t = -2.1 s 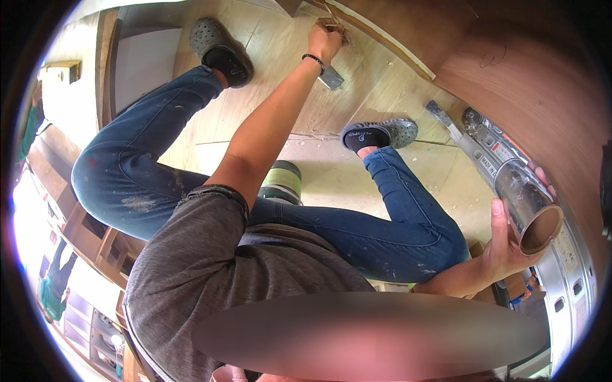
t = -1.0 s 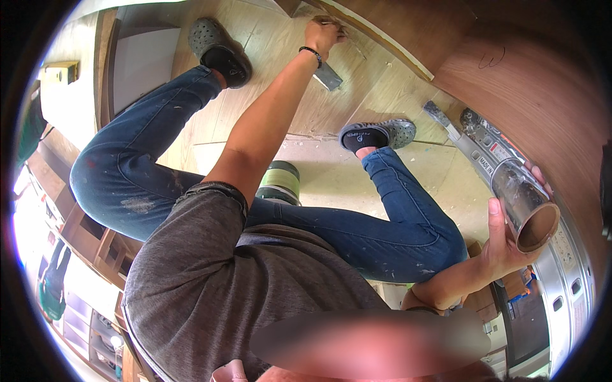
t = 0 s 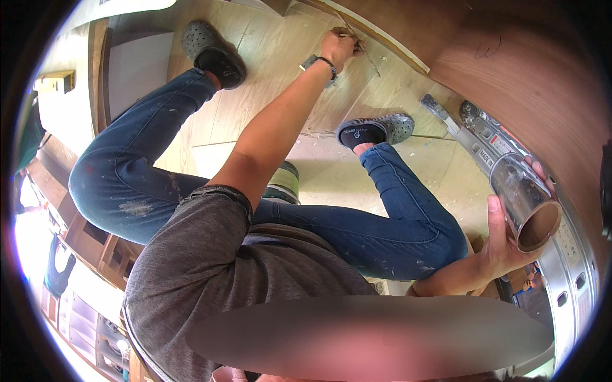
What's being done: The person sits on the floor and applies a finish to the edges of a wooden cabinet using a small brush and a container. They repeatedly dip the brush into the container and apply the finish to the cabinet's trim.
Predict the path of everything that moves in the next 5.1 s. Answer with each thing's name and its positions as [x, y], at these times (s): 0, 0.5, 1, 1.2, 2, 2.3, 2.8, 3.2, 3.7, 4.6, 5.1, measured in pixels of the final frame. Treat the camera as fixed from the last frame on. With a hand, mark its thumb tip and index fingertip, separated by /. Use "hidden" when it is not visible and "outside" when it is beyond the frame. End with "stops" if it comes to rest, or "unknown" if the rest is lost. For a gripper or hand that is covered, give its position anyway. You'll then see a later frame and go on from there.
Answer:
small thin paintbrush: [360, 44] [370, 51] [386, 70] [356, 45] [332, 27] [345, 35] [362, 46] [376, 55] [397, 77] [195, 37] [70, 139]
small cup of brown finish: [525, 202] [525, 202] [524, 203] [524, 203] [523, 198] [523, 200] [523, 207] [523, 212] [524, 216] [531, 180] [68, 111]
left hand: [352, 38]/[355, 34] [365, 44]/[367, 42] [382, 61]/[383, 58] [351, 39]/[349, 33] [325, 21]/[326, 18] [335, 26]/[336, 23] [357, 39]/[356, 36] [372, 48]/[371, 45] [394, 65]/[393, 66] [189, 52]/[217, 18] unknown
right hand: [493, 195]/[547, 176] [491, 197]/[546, 177] [489, 197]/[548, 180] [488, 196]/[548, 180] [486, 192]/[546, 175] [487, 194]/[545, 179] [489, 200]/[546, 185] [487, 206]/[547, 190] [495, 208]/[544, 192] [478, 133]/[545, 103] [122, 88]/[102, 20]

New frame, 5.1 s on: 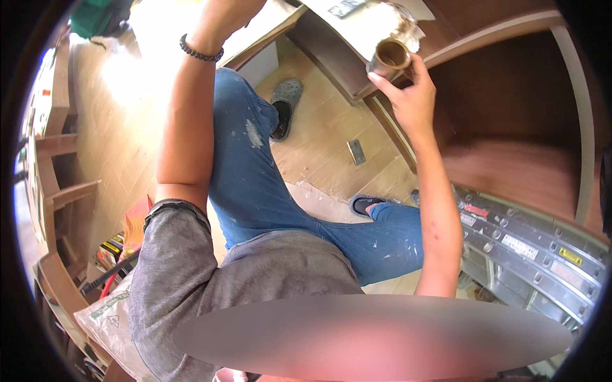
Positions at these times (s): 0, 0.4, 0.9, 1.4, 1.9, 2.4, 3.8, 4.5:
small thin paintbrush: [280, 42] [173, 28] [189, 23] [212, 18] [231, 15] [221, 21] hidden [222, 22]
small cup of brown finish: [388, 59] [251, 9] [244, 19] [239, 18] stops
left hand: outside [186, 25]/[188, 20] [204, 20]/[206, 17] [228, 15]/[228, 13] [220, 19]/[219, 17] [216, 21]/[213, 16] outside outside
right hand: [374, 74]/[395, 52] [247, 22]/[261, 4] [240, 35]/[254, 13] [280, 36]/[296, 20] [359, 99]/[366, 91] [374, 146]/[380, 134] [415, 170]/[412, 167] [410, 169]/[409, 161]

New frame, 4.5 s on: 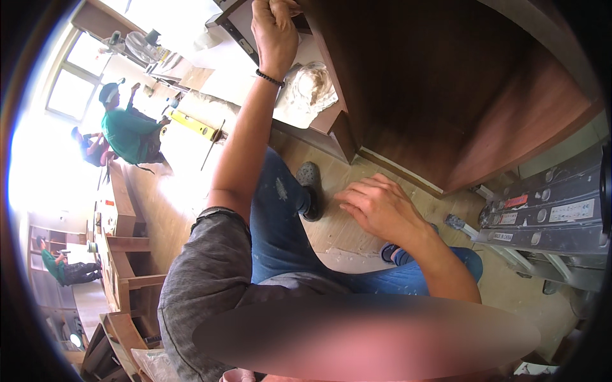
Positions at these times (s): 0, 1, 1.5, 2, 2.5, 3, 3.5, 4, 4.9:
left hand: outside/[283, 1] outside [301, 24]/[312, 30] [307, 38]/[309, 38] outside outside stops
right hand: [348, 206]/[345, 200] [364, 175]/[363, 166] [367, 152]/[368, 147] outside outside outside stops

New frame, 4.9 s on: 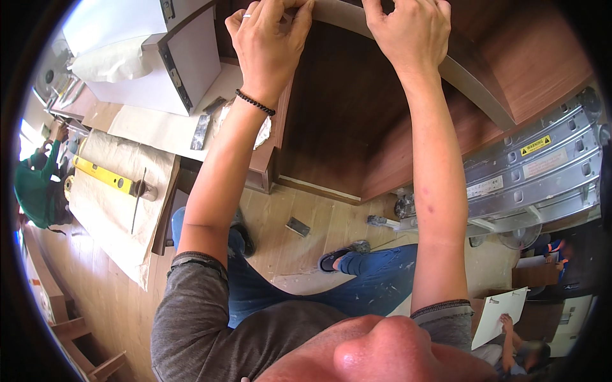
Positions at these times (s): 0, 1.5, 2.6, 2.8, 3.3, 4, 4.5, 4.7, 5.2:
left hand: [307, 2]/[302, 3] [258, 9]/[262, 6] [257, 88]/[256, 92] [261, 91]/[259, 95] [263, 91]/[262, 95] [268, 95]/[267, 99] [229, 98]/[227, 101] [215, 109]/[210, 110] [217, 115]/[213, 114]
right hand: outside outside [315, 12]/outside [318, 6]/[328, 2] [320, 1]/[329, 3] [329, 0]/outside [331, 166]/[328, 160] [331, 169]/[328, 166] [327, 177]/[325, 169]

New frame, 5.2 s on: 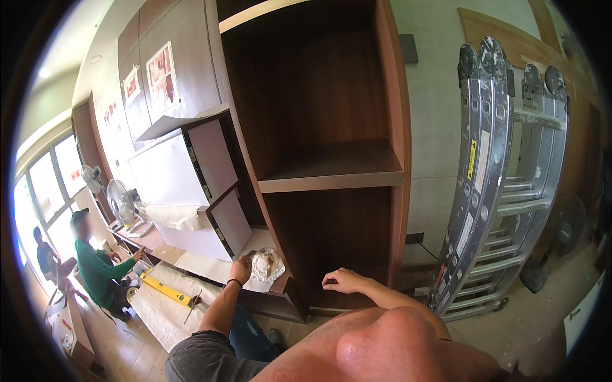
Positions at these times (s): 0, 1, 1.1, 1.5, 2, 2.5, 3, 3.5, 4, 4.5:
left hand: [250, 260]/[248, 260] [251, 261]/[250, 262] [250, 261]/[250, 262] [237, 160]/[237, 157] outside outside outside outside outside outside
right hand: [325, 287]/[325, 284] [330, 291]/[331, 289] [330, 291]/[331, 288] [276, 275]/[274, 270] [269, 269]/[262, 265] [265, 267]/[259, 264] [264, 272]/[258, 268] stops

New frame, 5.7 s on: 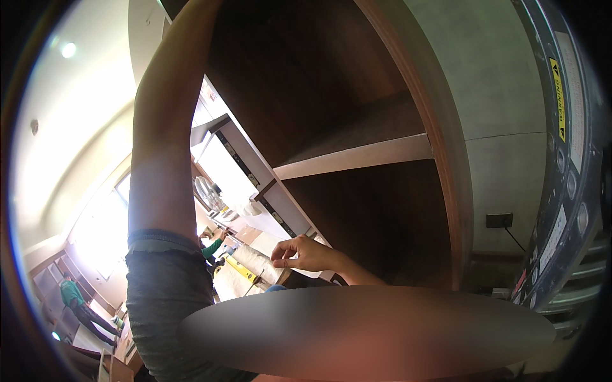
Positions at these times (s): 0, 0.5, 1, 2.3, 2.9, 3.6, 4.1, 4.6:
right hand: [275, 267]/[275, 260] [273, 271]/[273, 263] [273, 272]/[272, 264] [273, 277]/[274, 268] [276, 276]/[277, 268] [275, 278]/[275, 268] stops

